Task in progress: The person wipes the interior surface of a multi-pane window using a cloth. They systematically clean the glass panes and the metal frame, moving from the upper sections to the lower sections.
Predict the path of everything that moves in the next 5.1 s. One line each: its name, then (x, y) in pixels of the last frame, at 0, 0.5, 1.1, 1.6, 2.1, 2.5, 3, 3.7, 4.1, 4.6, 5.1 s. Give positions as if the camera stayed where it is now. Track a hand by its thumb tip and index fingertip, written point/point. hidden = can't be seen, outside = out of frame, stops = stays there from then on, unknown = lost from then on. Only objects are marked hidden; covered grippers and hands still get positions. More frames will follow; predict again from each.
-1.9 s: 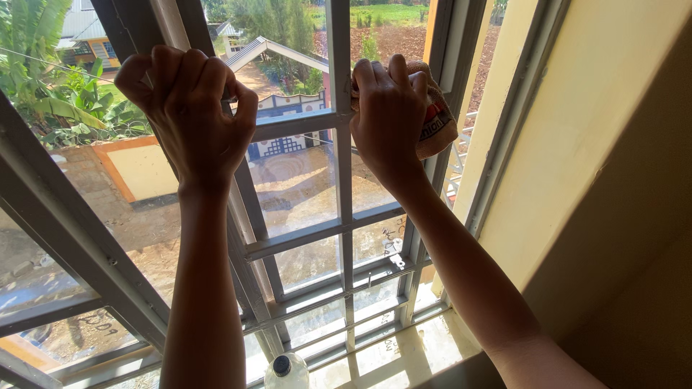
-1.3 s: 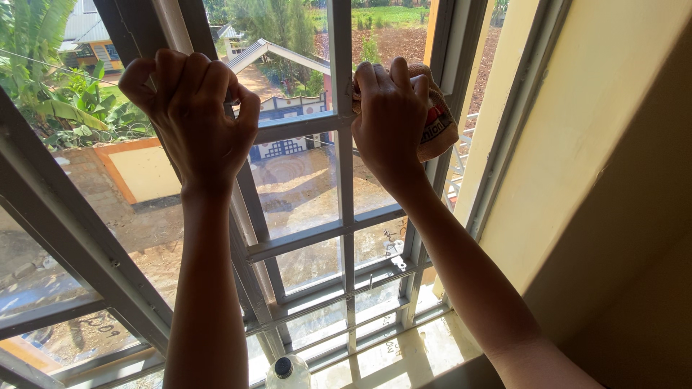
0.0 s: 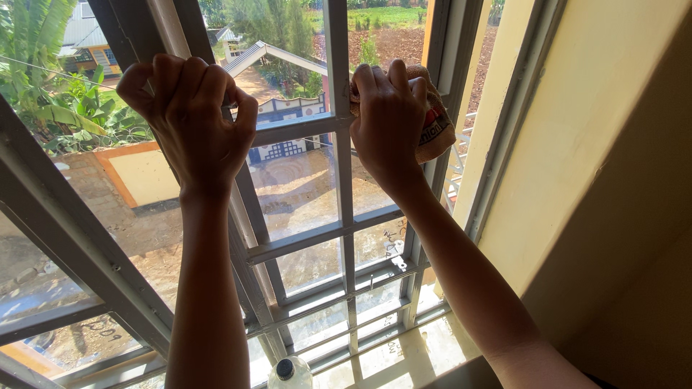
pink cleaning cloth: (430, 116) (430, 116) (431, 117) (385, 155) (433, 144) (464, 161) (477, 45) (409, 95) (409, 93) (409, 96) (414, 89)
left hand: (222, 102)/(224, 114) (222, 102)/(224, 114) (220, 101)/(224, 112) (221, 100)/(224, 110) (224, 92)/(223, 112) (229, 92)/(225, 112) (231, 80)/(227, 105) (273, 86)/(226, 113) (208, 69)/(222, 104) (240, 80)/(225, 107) (229, 81)/(223, 107)
right hand: (364, 97)/(359, 87) (363, 99)/(360, 88) (364, 99)/(361, 88) (391, 109)/(404, 98) (491, 109)/(466, 102) (508, 132)/(490, 118) (484, 71)/(493, 38) (383, 92)/(380, 91) (380, 86)/(377, 89) (382, 88)/(378, 88) (382, 104)/(397, 74)

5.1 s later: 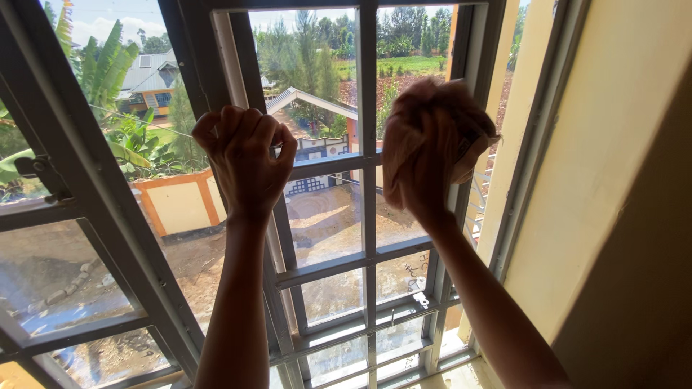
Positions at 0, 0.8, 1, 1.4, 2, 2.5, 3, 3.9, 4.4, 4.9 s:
pink cleaning cloth: (438, 135) (428, 96) (425, 105) (429, 86) (426, 90) (434, 97) (429, 123) (389, 167) (361, 92) (353, 135)
left hand: (277, 129)/(271, 150) (280, 131)/(273, 152) (279, 131)/(273, 152) (277, 130)/(272, 151) (276, 133)/(271, 154) (270, 132)/(268, 156) (263, 142)/(265, 159) (263, 142)/(266, 158) (267, 138)/(267, 156) (262, 144)/(262, 158)
right hand: (408, 148)/(422, 122) (384, 100)/(423, 59) (382, 127)/(404, 69) (386, 83)/(422, 41) (379, 89)/(404, 37) (405, 91)/(438, 51) (406, 127)/(439, 86) (361, 163)/(382, 144) (342, 65)/(375, 39) (343, 128)/(369, 109)

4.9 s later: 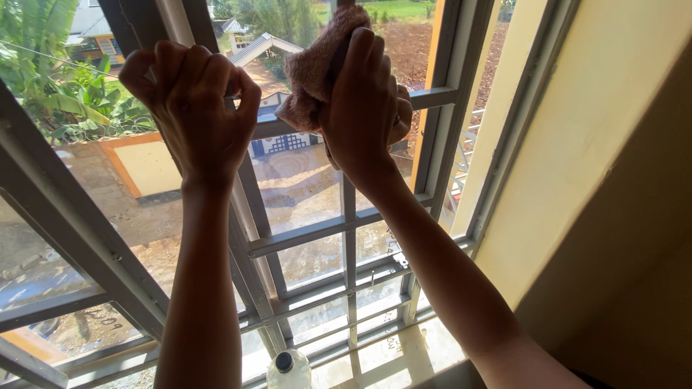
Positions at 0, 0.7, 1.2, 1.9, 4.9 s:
pink cleaning cloth: (333, 78) (335, 141) (340, 205) (353, 237) (352, 220)
right hand: (321, 70)/(351, 46) (322, 134)/(344, 120) (324, 203)/(355, 187) (347, 232)/(362, 222) (329, 221)/(327, 205)

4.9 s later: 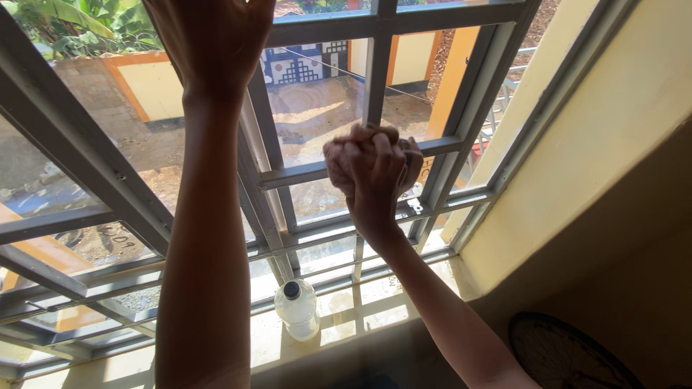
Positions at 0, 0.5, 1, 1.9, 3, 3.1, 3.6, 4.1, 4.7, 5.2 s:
pink cleaning cloth: (370, 160) (369, 137) (314, 136) (395, 37) (34, 161) outside outside outside hidden hidden
right hand: (344, 160)/(343, 141) (346, 139)/(363, 110) (281, 153)/(256, 131) (393, 38)/(375, 10) outside outside outside (237, 1)/outside (224, 3)/outside (237, 15)/outside

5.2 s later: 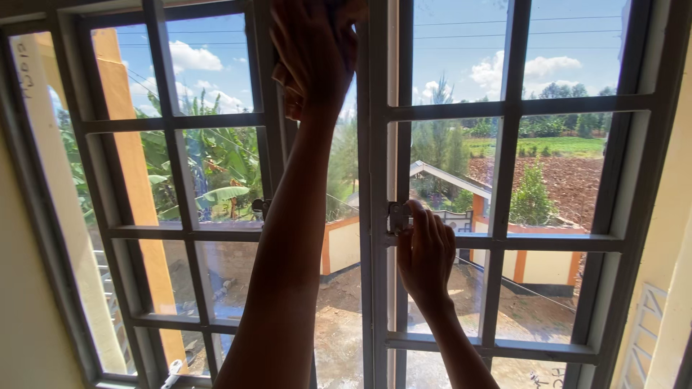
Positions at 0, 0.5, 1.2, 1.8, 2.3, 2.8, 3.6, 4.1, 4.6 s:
pink cleaning cloth: (316, 45) (326, 82) (321, 144) (236, 188) (346, 130) (341, 288) (327, 75) (310, 54) (328, 51)
left hand: (343, 21)/outside (357, 76)/(344, 36) (295, 129)/(294, 111) (278, 160)/(271, 150) (382, 132)/(344, 96) (367, 285)/(354, 255) (361, 58)/(327, 23) (344, 13)/outside (358, 45)/(353, 8)
right hand: (409, 225)/(411, 202) (392, 207)/(401, 186) (393, 214)/(396, 191) (398, 218)/(398, 190) (400, 214)/(401, 189) (400, 214)/(400, 185) (397, 215)/(399, 188) (397, 213)/(399, 186) (402, 217)/(402, 191)

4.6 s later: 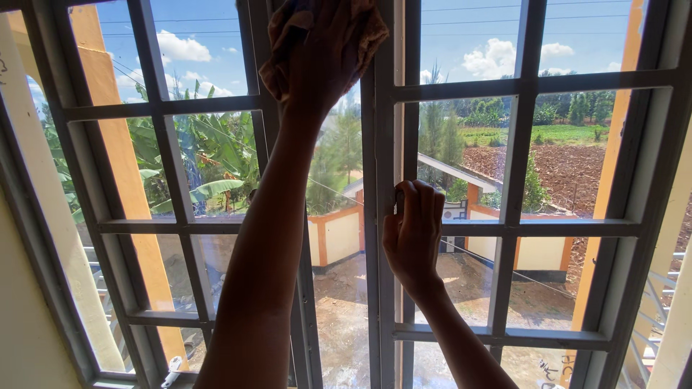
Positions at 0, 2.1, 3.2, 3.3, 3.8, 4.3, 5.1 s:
pink cleaning cloth: (322, 41) (312, 355) outside outside (342, 381) (315, 328) (310, 327)
left hand: (354, 35)/outside (302, 351)/(293, 340) outside outside outside (294, 363)/(282, 357) (287, 375)/(285, 355)

